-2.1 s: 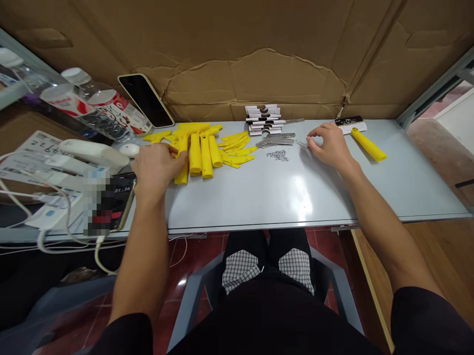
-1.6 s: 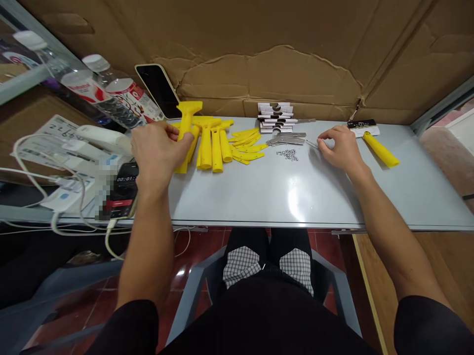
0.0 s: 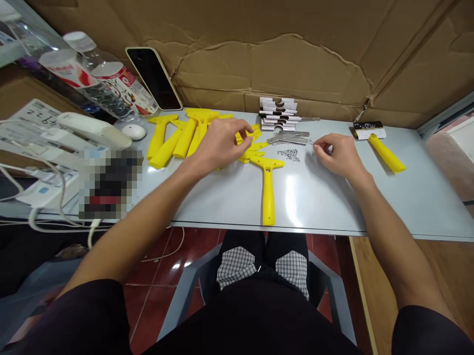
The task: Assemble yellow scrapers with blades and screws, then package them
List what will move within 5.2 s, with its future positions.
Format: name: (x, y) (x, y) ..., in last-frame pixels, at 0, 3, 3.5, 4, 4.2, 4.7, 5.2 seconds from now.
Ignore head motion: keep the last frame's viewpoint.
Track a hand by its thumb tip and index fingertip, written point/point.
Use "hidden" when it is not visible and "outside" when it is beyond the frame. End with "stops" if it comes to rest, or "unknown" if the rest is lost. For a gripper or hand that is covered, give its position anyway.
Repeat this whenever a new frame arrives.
small screwdriver: (323, 147) hidden hidden hidden hidden (359, 155) (359, 155)
right hand: (317, 147)/(313, 151) (302, 139)/(299, 138) (331, 114)/(316, 125) (316, 130)/(314, 130) (313, 136)/(311, 134) (306, 143)/(303, 139) (305, 144)/(302, 145)

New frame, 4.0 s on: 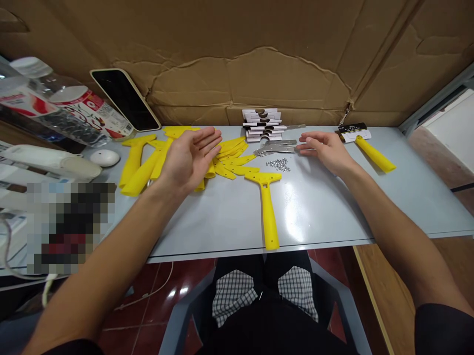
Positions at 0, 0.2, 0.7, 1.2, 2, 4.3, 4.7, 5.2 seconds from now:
yellow scraper handle: (268, 207) (268, 207) (268, 207) (268, 207) (278, 213) (267, 217) stops
metal scraper blade: hidden hidden hidden (281, 149) (277, 150) (267, 170) (260, 170) (261, 171)
small screwdriver: hidden hidden (350, 163) (350, 163) (350, 163) (323, 145) (324, 150) (324, 150)
left hand: (204, 131)/(215, 129) (211, 133)/(217, 132) (246, 172)/(249, 170) (253, 179)/(255, 173) (259, 174)/(260, 168) (253, 171)/(253, 172) (253, 171)/(251, 173) (257, 172)/(258, 166)
right hand: (303, 137)/(301, 137) (301, 143)/(298, 142) (295, 151)/(292, 146) (294, 152)/(291, 152) (288, 153)/(292, 159) (322, 146)/(316, 142) (271, 164)/(280, 173) (269, 176)/(273, 177)

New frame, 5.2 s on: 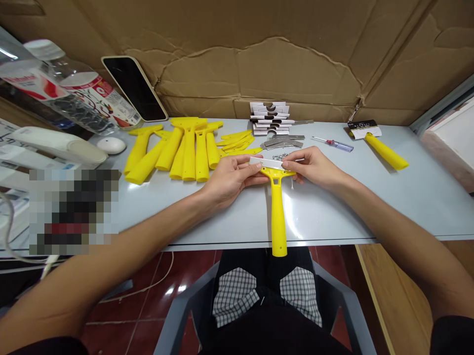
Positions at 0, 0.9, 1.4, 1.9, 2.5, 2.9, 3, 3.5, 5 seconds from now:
yellow scraper handle: (278, 207) (279, 208) (279, 207) (281, 206) (282, 204) (298, 188) (295, 189) (293, 192) (287, 198)
metal scraper blade: (268, 163) (268, 165) (268, 164) (271, 165) (271, 163) (286, 147) (284, 149) (282, 152) (278, 155)
yellow plastic clamp plate: hidden hidden hidden hidden hidden (253, 168) (255, 168) (255, 168) (277, 160)
left hand: (264, 164)/(265, 158) (257, 165)/(255, 153) (258, 164)/(249, 153) (260, 166)/(251, 154) (259, 167)/(251, 154) (244, 157)/(248, 150) (253, 170)/(260, 164) (251, 171)/(265, 171) (265, 157)/(257, 155)
right hand: (276, 167)/(280, 170) (281, 165)/(281, 166) (281, 160)/(280, 164) (285, 165)/(282, 165) (284, 165)/(285, 160) (299, 148)/(304, 146) (297, 150)/(302, 147) (294, 154)/(297, 151) (291, 160)/(291, 155)

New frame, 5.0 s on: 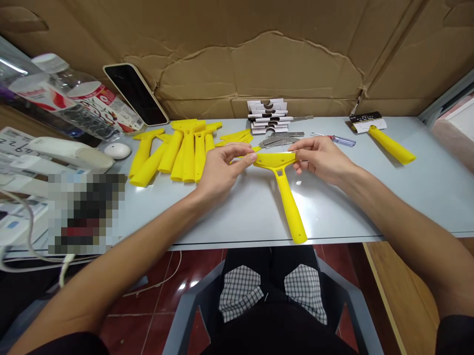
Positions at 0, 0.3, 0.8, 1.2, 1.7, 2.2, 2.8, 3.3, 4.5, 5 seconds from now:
yellow scraper handle: (287, 196) (289, 198) (284, 200) (285, 201) (287, 201) (280, 215) stops
metal scraper blade: (276, 153) (276, 154) (273, 155) (272, 156) (275, 155) (276, 168) stops
yellow plastic clamp plate: (275, 159) (277, 161) (275, 162) (274, 163) (276, 163) (277, 175) stops
left hand: (262, 156)/(254, 154) (264, 162)/(255, 158) (261, 164)/(246, 154) (263, 163)/(252, 155) (263, 163)/(262, 170) (269, 172)/(263, 179) stops
right hand: (289, 158)/(289, 153) (286, 157)/(288, 153) (282, 152)/(286, 155) (282, 161)/(286, 155) (285, 160)/(288, 153) (287, 178)/(283, 169) (305, 157)/(301, 159) (298, 163)/(292, 167) (302, 169)/(296, 171) (301, 167)/(296, 170)

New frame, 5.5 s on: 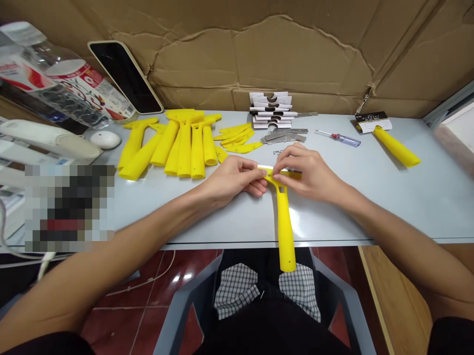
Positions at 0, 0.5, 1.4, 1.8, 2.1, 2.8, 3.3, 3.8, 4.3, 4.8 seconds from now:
yellow scraper handle: (284, 217) (283, 217) (283, 217) (283, 217) (283, 217) (282, 206) (282, 207) (278, 205) (266, 188) (257, 185)
metal scraper blade: (276, 169) (276, 167) (275, 167) (275, 167) (275, 167) (277, 158) (276, 159) (273, 158) (282, 146) (277, 151)
yellow plastic clamp plate: (279, 176) (278, 175) (278, 175) (277, 175) (278, 175) (277, 165) (277, 166) (274, 165) (279, 153) (275, 158)
small screw: (272, 176) (271, 176) (269, 177) (267, 176) (266, 174) (264, 165) (265, 165) (265, 165) (271, 149) hidden
left hand: (271, 172)/(268, 180) (271, 172)/(267, 180) (270, 172)/(267, 179) (271, 171)/(267, 179) (271, 170)/(268, 179) (266, 162)/(262, 171) (267, 163)/(263, 170) (265, 161)/(262, 168) (282, 180)/(264, 142) (268, 183)/(272, 157)
right hand: (275, 174)/(273, 178) (290, 172)/(278, 180) (287, 177)/(271, 183) (286, 177)/(270, 181) (284, 177)/(269, 178) (280, 166)/(283, 171) (281, 170)/(286, 171) (278, 169)/(287, 171) (281, 160)/(292, 162) (277, 165)/(291, 166)

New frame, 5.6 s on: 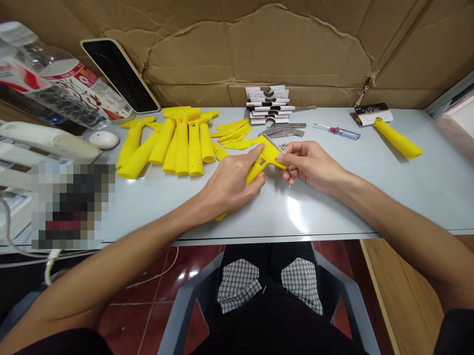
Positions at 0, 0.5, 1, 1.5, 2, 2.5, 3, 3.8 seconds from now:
yellow scraper handle: (254, 176) (240, 181) (239, 178) (236, 178) (242, 181) (245, 185) stops
metal scraper blade: (273, 144) (268, 133) (261, 129) (253, 130) (259, 139) (261, 144) stops
yellow plastic clamp plate: (271, 152) (264, 140) (258, 138) (252, 138) (257, 148) (260, 152) stops
small screw: hidden (259, 140) (250, 139) (242, 137) (250, 148) (254, 153) stops
small screw: hidden hidden hidden (294, 154) (280, 154) (276, 160) stops
left hand: (262, 174)/(265, 146) (264, 173)/(255, 168) (262, 170)/(253, 175) (264, 165)/(243, 177) (270, 178)/(251, 181) (268, 186)/(255, 184) (268, 187)/(256, 185) (270, 186)/(261, 184)
right hand: (270, 157)/(283, 162) (288, 130)/(297, 145) (307, 146)/(304, 148) (300, 154)/(295, 160) (277, 157)/(280, 158) (273, 164)/(278, 165) stops

